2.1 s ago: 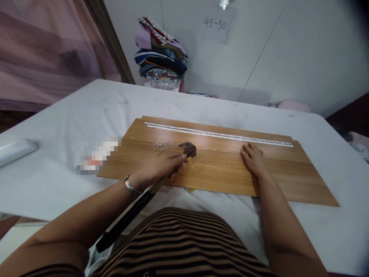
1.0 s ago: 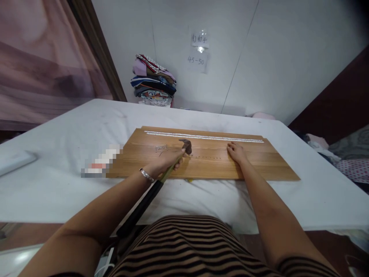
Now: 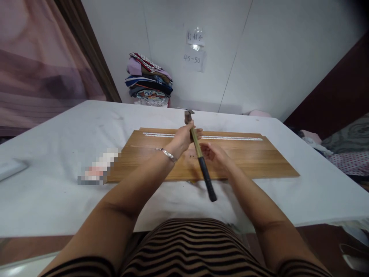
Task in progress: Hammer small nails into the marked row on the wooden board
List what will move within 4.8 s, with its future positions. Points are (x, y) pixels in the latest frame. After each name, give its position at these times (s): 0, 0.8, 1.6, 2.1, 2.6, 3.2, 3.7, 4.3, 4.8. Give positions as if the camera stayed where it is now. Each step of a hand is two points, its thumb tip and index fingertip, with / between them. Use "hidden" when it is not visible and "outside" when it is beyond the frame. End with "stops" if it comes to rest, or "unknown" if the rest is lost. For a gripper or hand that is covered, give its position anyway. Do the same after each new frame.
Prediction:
claw hammer with black grip: (199, 154) (222, 180) (221, 180) (220, 179) stops
left hand: (193, 120)/(195, 127) (180, 157)/(181, 161) (183, 160)/(183, 165) (183, 161)/(184, 166) (183, 161)/(184, 166) (183, 163)/(185, 167) (161, 154)/(160, 156) (163, 157)/(167, 159) (163, 158)/(166, 161)
right hand: (208, 142)/(201, 146) (201, 155)/(202, 160) (200, 158)/(201, 164) (201, 158)/(203, 166) stops

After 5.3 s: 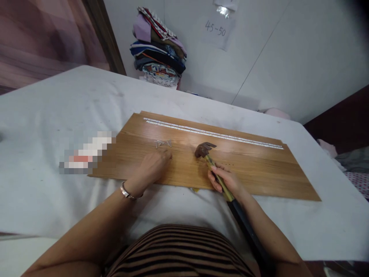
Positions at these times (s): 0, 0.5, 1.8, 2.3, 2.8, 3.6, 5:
left hand: (168, 157)/(168, 161) (167, 161)/(168, 165) (169, 165)/(170, 170) (171, 168)/(172, 172) (179, 178)/(177, 178) (174, 177)/(174, 179) (188, 153)/(189, 155)

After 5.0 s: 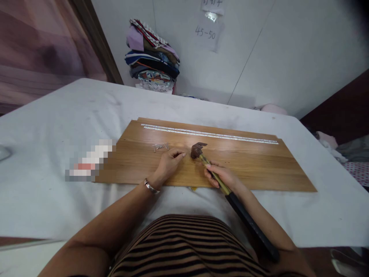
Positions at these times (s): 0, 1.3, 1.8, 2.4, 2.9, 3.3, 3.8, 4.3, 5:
left hand: (185, 154)/(186, 156) (180, 156)/(181, 158) (172, 152)/(172, 154) (185, 165)/(184, 168) stops

